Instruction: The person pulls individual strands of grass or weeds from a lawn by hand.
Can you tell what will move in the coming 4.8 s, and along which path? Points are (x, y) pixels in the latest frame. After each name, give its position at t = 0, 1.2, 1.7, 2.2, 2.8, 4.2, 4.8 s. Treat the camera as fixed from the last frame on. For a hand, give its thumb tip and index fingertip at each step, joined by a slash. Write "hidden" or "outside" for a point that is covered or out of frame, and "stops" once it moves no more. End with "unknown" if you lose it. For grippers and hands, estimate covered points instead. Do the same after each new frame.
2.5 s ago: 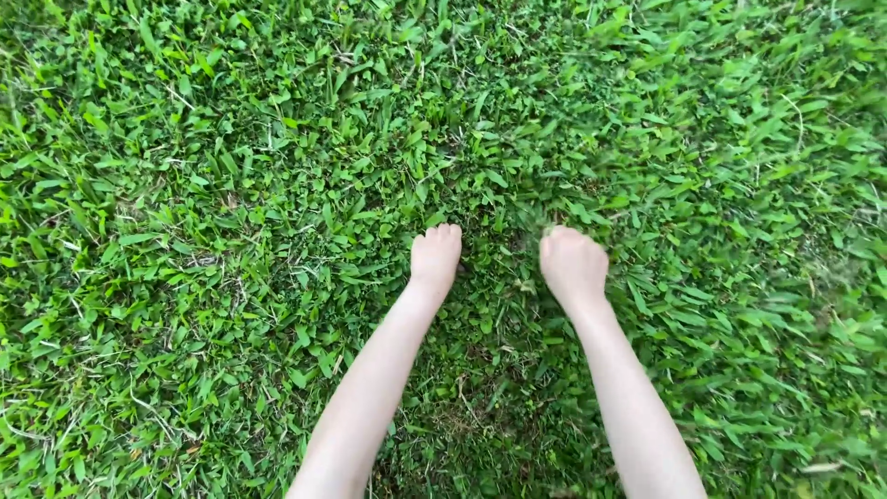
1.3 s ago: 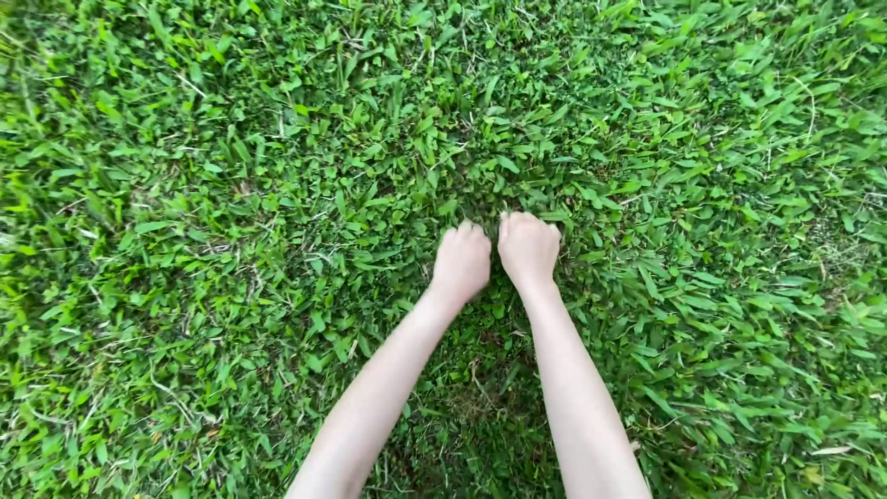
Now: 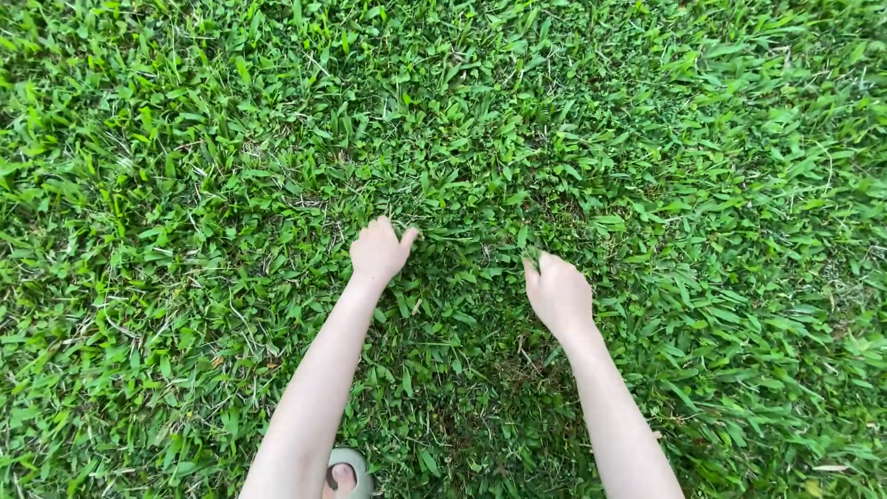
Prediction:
tuft of green grass and weeds: hidden hidden hidden hidden hidden (446, 276) (419, 281)
left hand: (410, 225)/(384, 226) (394, 245)/(356, 248) (364, 262)/(363, 261) (382, 251)/(377, 255) (404, 255)/(376, 246) (443, 288)/(439, 287) (430, 284)/(413, 285)
right hand: (527, 263)/(540, 283) (469, 255)/(479, 261) (416, 256)/(430, 255) (426, 279)/(440, 275) (403, 250)/(420, 240) (439, 304)/(444, 294) (442, 295)/(469, 288)

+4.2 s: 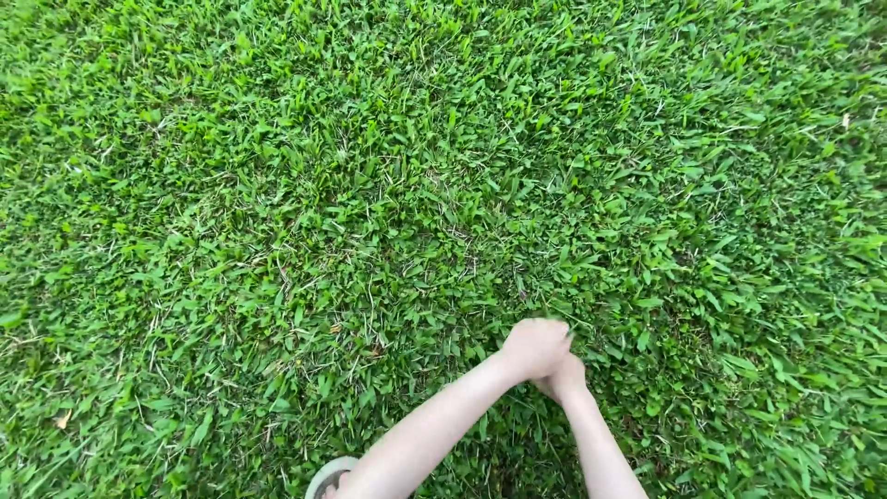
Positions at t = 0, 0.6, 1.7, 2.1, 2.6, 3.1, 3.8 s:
tuft of green grass and weeds: (565, 337) (523, 336) (604, 300) (709, 265) hidden hidden hidden
left hand: (560, 345)/(554, 344) (532, 342)/(515, 337) (613, 282)/(600, 305) (547, 340)/(507, 338) (511, 347)/(503, 348) (550, 372)/(543, 336) (500, 346)/(488, 346)
right hand: (537, 363)/(543, 357) (549, 354)/(574, 359) (607, 324)/(603, 340) (695, 274)/(691, 289) (556, 350)/(563, 368) (634, 351)/(642, 359) (551, 359)/(560, 372)

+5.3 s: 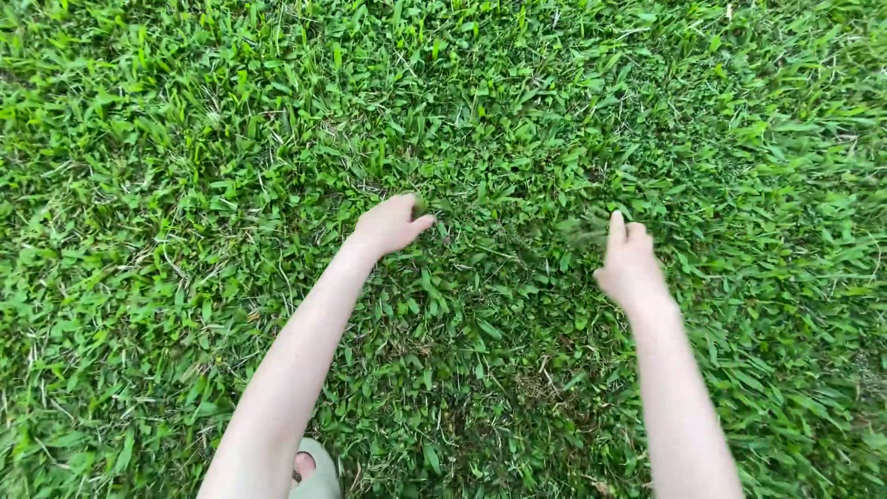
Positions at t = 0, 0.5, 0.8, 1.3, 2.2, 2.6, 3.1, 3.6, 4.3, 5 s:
clump of weeds with dry stems: (585, 236) (577, 264) stops
left hand: (433, 220)/(418, 214) (433, 283)/(396, 278) (484, 320)/(446, 308) (464, 327)/(451, 326) (430, 281)/(420, 287) (431, 257)/(406, 244) (413, 251)/(411, 251) (412, 256)/(413, 259) (413, 251)/(412, 250) (413, 249)/(413, 250)
right hand: (603, 265)/(618, 216) (478, 301)/(491, 318) (558, 306)/(573, 313) (493, 338)/(506, 355) (487, 234)/(499, 235) (449, 212)/(479, 212) (506, 255)/(515, 261) (438, 216)/(466, 216) (491, 238)/(516, 235) (438, 243)/(447, 253)

